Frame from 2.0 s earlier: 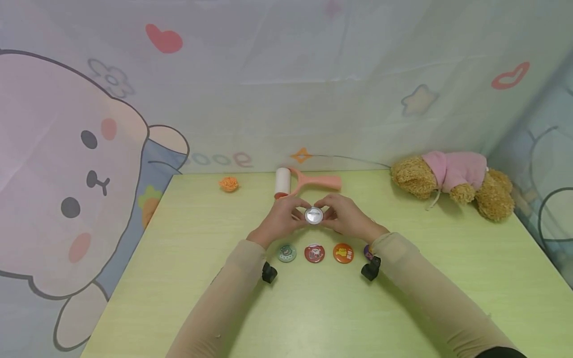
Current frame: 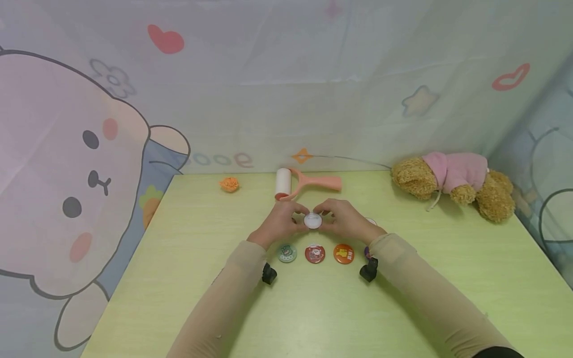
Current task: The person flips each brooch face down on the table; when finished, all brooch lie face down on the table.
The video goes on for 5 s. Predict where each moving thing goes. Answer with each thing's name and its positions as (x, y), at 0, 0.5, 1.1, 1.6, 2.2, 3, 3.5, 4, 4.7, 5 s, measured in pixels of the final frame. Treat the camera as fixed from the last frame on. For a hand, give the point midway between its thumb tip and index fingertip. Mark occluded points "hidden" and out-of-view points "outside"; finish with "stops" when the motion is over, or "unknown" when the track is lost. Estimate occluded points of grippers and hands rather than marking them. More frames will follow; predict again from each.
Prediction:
left hand: (306, 219) (307, 221) (306, 223) (307, 224) (306, 224) (306, 222) (301, 218) (292, 217) (286, 218) (284, 220)
right hand: (311, 218) (312, 219) (312, 220) (312, 220) (318, 210) (328, 205) (321, 208) (311, 212) (300, 216) (296, 218)

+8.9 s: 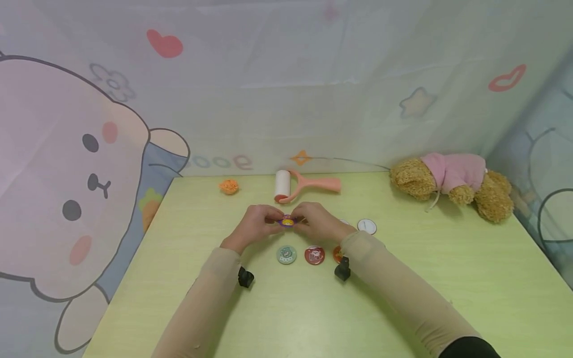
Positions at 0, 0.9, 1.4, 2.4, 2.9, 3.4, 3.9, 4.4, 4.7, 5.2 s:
right hand: (289, 222) (289, 217) (288, 215) (287, 215) (287, 217) (285, 220) (286, 220) (294, 214) (298, 211) (311, 208)

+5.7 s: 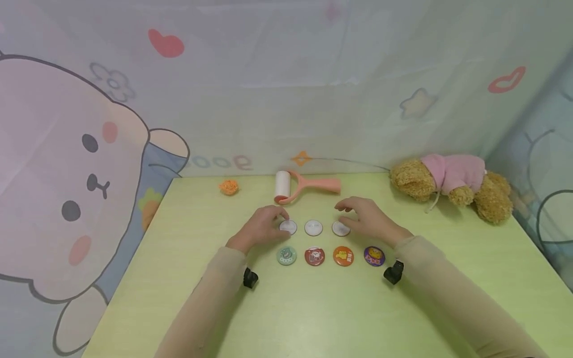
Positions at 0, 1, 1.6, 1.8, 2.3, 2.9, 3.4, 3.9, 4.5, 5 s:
left hand: (287, 224) (328, 238) (353, 252) (359, 256) (359, 251) (361, 254) (361, 255) (362, 254) (366, 253) (368, 256)
right hand: (333, 211) (362, 236) (370, 250) (370, 251) (370, 251) (369, 251) (369, 251) (369, 251) stops

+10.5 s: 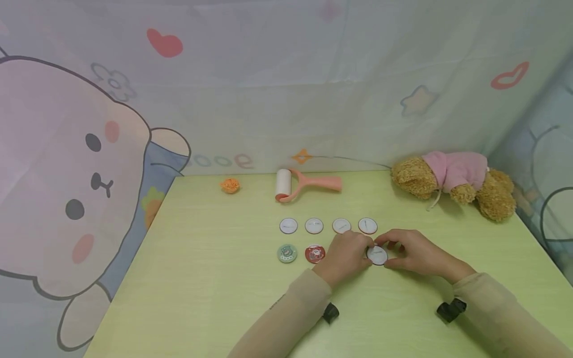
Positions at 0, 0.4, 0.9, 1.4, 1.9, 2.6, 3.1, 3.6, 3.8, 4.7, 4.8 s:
left hand: (365, 249) (365, 249) (348, 232) (326, 233) (324, 241) (330, 248) (333, 250) stops
right hand: (371, 250) (370, 250) (369, 249) (368, 248) (357, 245) (345, 249) stops

